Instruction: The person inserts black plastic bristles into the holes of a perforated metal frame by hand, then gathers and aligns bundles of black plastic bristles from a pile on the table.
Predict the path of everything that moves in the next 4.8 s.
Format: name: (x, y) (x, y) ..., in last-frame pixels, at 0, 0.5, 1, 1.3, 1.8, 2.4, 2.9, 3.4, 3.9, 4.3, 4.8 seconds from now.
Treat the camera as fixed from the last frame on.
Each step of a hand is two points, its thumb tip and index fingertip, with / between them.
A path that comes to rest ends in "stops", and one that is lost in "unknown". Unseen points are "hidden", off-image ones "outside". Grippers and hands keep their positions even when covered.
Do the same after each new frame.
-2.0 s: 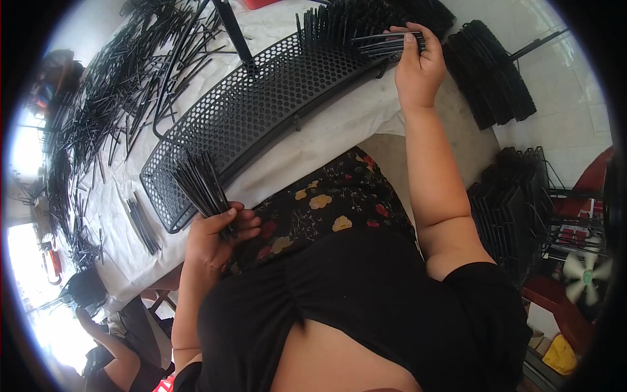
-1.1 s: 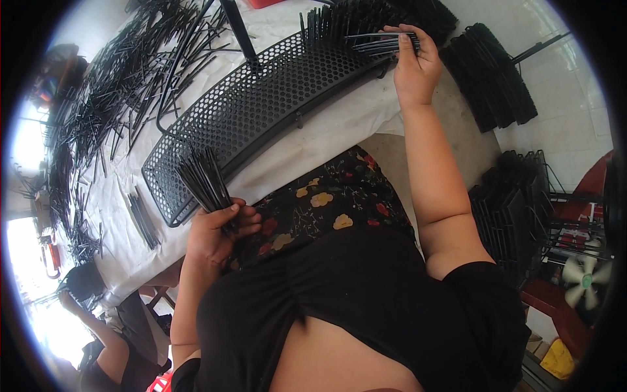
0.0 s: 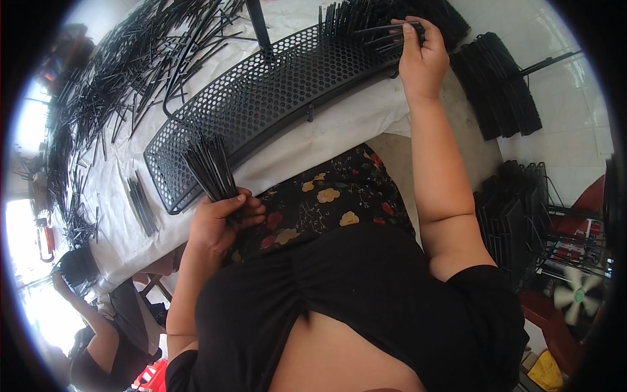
large bundle of black plastic bristles: (214, 172) (214, 172) (214, 172) (213, 172) (213, 172) (213, 171) (211, 170) (245, 141) (233, 154) stops
thin bunch of black plastic bristles: (390, 35) (391, 36) (396, 40) (387, 40) (365, 15) hidden hidden hidden hidden hidden hidden
left hand: (241, 197)/(247, 193) (240, 197)/(246, 193) (240, 196)/(246, 192) (241, 196)/(247, 192) (240, 197)/(245, 193) (230, 188)/(243, 184) (230, 185)/(239, 180) (268, 163)/(275, 159) (255, 172)/(264, 168) stops
right hand: (406, 24)/(406, 20) (404, 24)/(404, 18) (417, 29)/(414, 24) (403, 28)/(397, 20) (371, 7)/outside (374, 10)/outside (377, 16)/outside (272, 114)/(264, 92) (381, 8)/outside (369, 6)/outside outside

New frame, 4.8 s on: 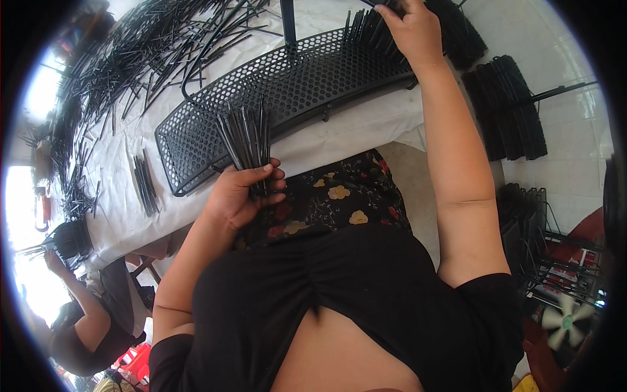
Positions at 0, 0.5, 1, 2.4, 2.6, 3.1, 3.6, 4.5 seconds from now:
large bundle of black plastic bristles: (247, 143) (247, 144) (250, 143) (243, 157) (244, 158) (236, 168) (230, 172) (239, 174)
left hand: (267, 167)/(274, 163) (267, 167)/(275, 164) (267, 163)/(279, 157) (264, 181)/(277, 166) (262, 185)/(278, 171) (249, 192)/(266, 177) (244, 194)/(258, 184) (256, 193)/(266, 187)
right hand: (382, 6)/outside (382, 4)/outside outside (262, 153)/(262, 153) (261, 156)/(260, 155) (254, 158)/(254, 157) (235, 164)/(235, 164) (254, 155)/(246, 142)

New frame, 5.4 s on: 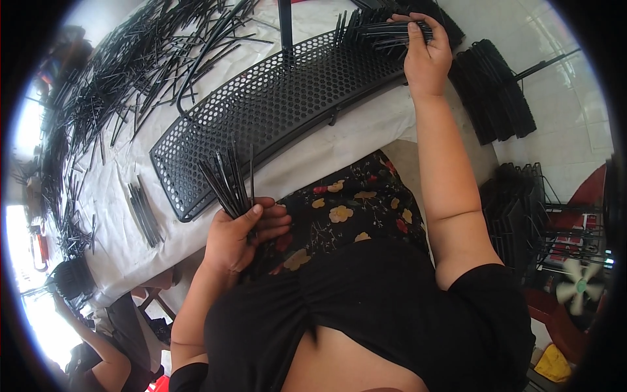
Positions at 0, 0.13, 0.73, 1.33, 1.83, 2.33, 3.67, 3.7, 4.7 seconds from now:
large bundle of black plastic bristles: (231, 186) (231, 185) (233, 185) (233, 185) (232, 183) (233, 177) (251, 174) (252, 174) (254, 180)
left hand: (258, 205)/(270, 201) (259, 206)/(270, 202) (258, 206)/(269, 203) (258, 205)/(269, 203) (258, 201)/(267, 200) (258, 198)/(267, 197) (272, 191)/(283, 178) (272, 193)/(284, 180) (264, 193)/(281, 185)
right hand: (411, 23)/(409, 16) (409, 24)/(407, 17) (395, 26)/(390, 19) (375, 24)/(372, 19) (374, 20)/(369, 13) (354, 9)/(348, 2) (268, 165)/(264, 165) (268, 166)/(264, 166) (258, 171)/(255, 167)

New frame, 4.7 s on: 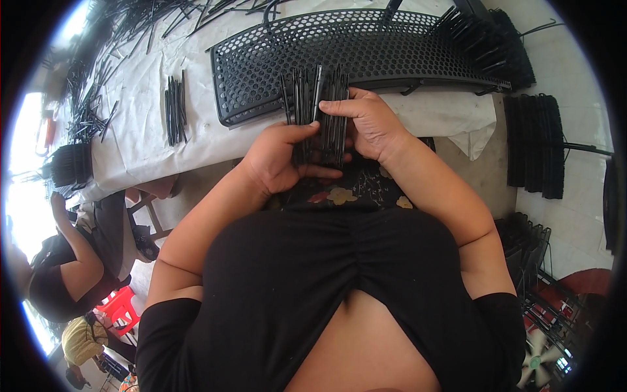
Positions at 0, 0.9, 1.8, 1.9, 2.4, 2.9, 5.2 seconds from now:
large bundle of black plastic bristles: (315, 111) (319, 114) (318, 118) (318, 117) (294, 102) (290, 101) (322, 108)
left hand: (319, 127)/(337, 127) (329, 136)/(337, 133) (322, 137)/(332, 137) (324, 134)/(331, 135) (305, 116)/(316, 116) (302, 111)/(315, 112) (322, 129)/(338, 121)
right hand: (323, 103)/(320, 99) (341, 92)/(334, 69) (346, 101)/(340, 90) (354, 100)/(346, 89) (529, 81)/(531, 73) (508, 63)/(507, 54) (326, 105)/(321, 102)

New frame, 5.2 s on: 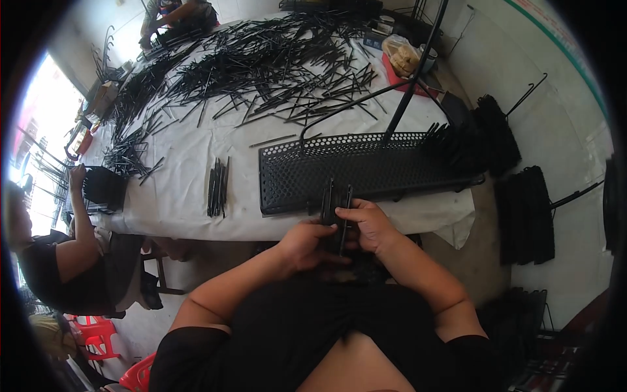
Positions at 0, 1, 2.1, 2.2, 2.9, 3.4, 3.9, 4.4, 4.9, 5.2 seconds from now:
large bundle of black plastic bristles: (335, 210) (334, 205) (337, 218) (340, 221) (349, 219) (347, 217) (468, 160) (471, 163) (463, 161) (458, 159)
left hand: (334, 226)/(345, 221) (338, 227)/(347, 223) (339, 234)/(349, 235) (342, 238)/(353, 238) (341, 233)/(350, 233) (337, 234)/(344, 236) (314, 198)/(313, 172) (305, 204)/(297, 170) stops
right hand: (339, 208)/(335, 205) (335, 213)/(334, 213) (339, 203)/(334, 194) (335, 209)/(331, 199) (347, 200)/(341, 183) (348, 199)/(341, 192) (491, 152)/(488, 143) (487, 161)/(487, 152) (474, 155)/(475, 148) (469, 153)/(468, 146)

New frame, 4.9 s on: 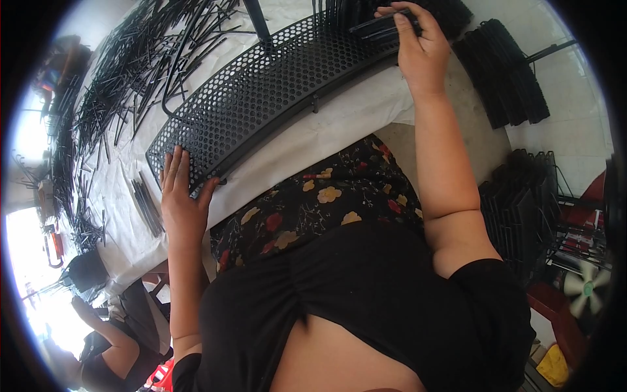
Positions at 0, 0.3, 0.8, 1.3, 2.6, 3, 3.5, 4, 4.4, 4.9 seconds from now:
large bundle of black plastic bristles: (384, 26) (377, 27) (372, 27) (360, 17) hidden hidden hidden hidden hidden hidden
small bundle of black plastic bristles: (147, 205) (147, 205) (147, 205) (147, 205) (147, 205) (150, 196) (146, 186) (260, 199) (228, 167) (247, 165)
right hand: (396, 14)/(394, 4) (389, 13)/(383, 6) (381, 13)/(372, 5) outside (385, 6)/outside (358, 90)/(356, 83) (374, 81)/(370, 79) (234, 200)/(233, 196) (263, 139)/(259, 141) (252, 156)/(254, 156)

